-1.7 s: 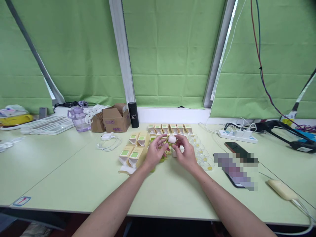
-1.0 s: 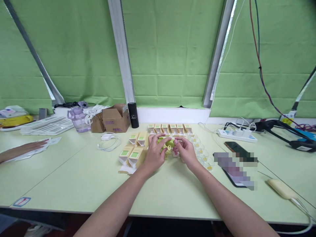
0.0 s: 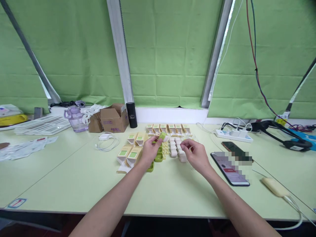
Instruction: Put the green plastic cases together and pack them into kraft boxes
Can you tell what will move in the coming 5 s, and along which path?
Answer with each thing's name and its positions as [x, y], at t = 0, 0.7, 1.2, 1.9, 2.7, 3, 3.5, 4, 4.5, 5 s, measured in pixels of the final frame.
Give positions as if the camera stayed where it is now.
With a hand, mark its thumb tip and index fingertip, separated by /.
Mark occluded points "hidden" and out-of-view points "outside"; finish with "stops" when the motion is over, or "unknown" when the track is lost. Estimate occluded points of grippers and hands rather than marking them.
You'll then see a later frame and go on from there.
clear plastic case body: hidden [188, 159] [170, 141] [168, 144] stops
left hand: [164, 138]/[163, 138] [158, 135]/[158, 140] [156, 134]/[158, 140] [159, 135]/[160, 140] [160, 135]/[161, 138] [163, 137]/[163, 139] [165, 139]/[165, 141] stops
right hand: [182, 145]/[181, 148] [196, 163]/[191, 164] [171, 140]/[173, 135] [173, 139]/[173, 138] [168, 145]/[170, 138] [170, 143]/[170, 139] [172, 143]/[170, 140] [170, 145]/[170, 140] stops

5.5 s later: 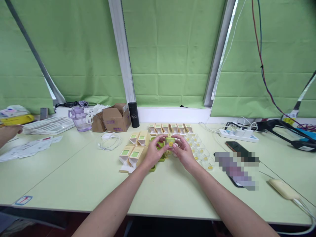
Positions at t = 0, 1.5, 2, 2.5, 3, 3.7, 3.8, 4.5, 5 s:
green case lid with white insert: [169, 140] [170, 141] [172, 153] [174, 158] stops
clear plastic case body: [170, 144] [169, 145] [172, 158] [174, 164] stops
small kraft box with green label: [151, 128] [151, 128] [151, 128] [151, 128] [151, 128] [151, 128] [151, 128] [151, 128] [153, 115]
left hand: [171, 145]/[168, 137] [171, 148]/[169, 137] [173, 161]/[176, 150] [176, 167]/[178, 157] [175, 169]/[177, 159] [153, 140]/[157, 137] [152, 140]/[155, 139] [155, 139]/[156, 137] [151, 128]/[152, 119]
right hand: [172, 143]/[172, 138] [173, 146]/[176, 135] [185, 136]/[184, 135] [183, 137]/[182, 136] [182, 138]/[181, 136] stops

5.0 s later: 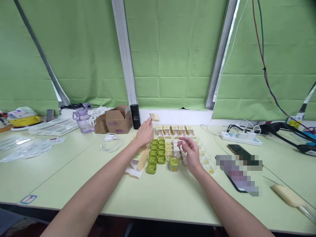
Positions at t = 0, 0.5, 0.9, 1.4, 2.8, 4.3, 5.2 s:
small kraft box with green label: [154, 118] [177, 131] [181, 134] [182, 135] [164, 140] [172, 139] [171, 140]
left hand: [152, 130]/[153, 121] [162, 159]/[169, 148] [163, 163]/[170, 155] [171, 145]/[170, 130] [166, 145]/[162, 134] [169, 148]/[166, 136] [169, 147]/[170, 139]
right hand: [182, 141]/[180, 139] [181, 135]/[177, 141] [180, 136]/[178, 136] [175, 141]/[180, 139] [181, 148]/[180, 138] [178, 148]/[177, 140] [177, 149]/[176, 141]

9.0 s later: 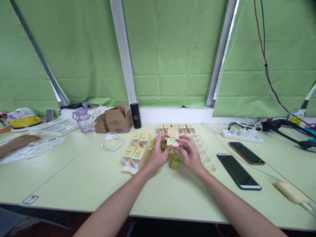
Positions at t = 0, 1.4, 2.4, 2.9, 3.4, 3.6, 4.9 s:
green case lid with white insert: [175, 161] [175, 161] [175, 160] [185, 141] [185, 138] [185, 137] [188, 136]
clear plastic case body: [175, 167] [175, 167] [175, 166] [182, 145] [182, 142] [183, 141] [185, 140]
small kraft box with green label: [173, 138] [170, 134] [166, 139] [170, 149] [178, 161] stops
left hand: [172, 144]/[169, 137] [169, 142]/[165, 134] [166, 143]/[162, 135] [169, 154]/[166, 143] [174, 167]/[173, 152] [174, 168]/[174, 153] [172, 153]/[175, 146]
right hand: [177, 147]/[176, 142] [175, 151]/[172, 142] [177, 166]/[175, 160] [185, 145]/[184, 138] [185, 142]/[185, 135] [186, 141]/[186, 135] [188, 139]/[188, 133]

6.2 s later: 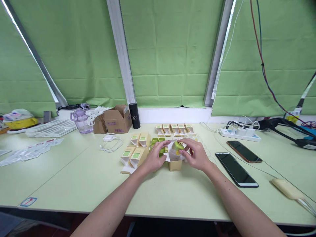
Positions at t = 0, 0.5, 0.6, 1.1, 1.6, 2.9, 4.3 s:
green case lid with white insert: [178, 146] [176, 151] [176, 152] [174, 156] [173, 158] [174, 158] hidden
clear plastic case body: [176, 151] [174, 156] [174, 157] hidden hidden hidden hidden
left hand: [165, 157]/[170, 143] [164, 157]/[171, 142] [164, 157]/[171, 142] [164, 157]/[171, 142] [164, 157]/[171, 142] [171, 153]/[170, 143] [170, 154]/[167, 144]
right hand: [180, 150]/[176, 143] [179, 157]/[178, 151] [179, 158]/[177, 153] [178, 156]/[176, 157] [177, 155]/[177, 159] [184, 151]/[179, 142] [178, 153]/[178, 141]

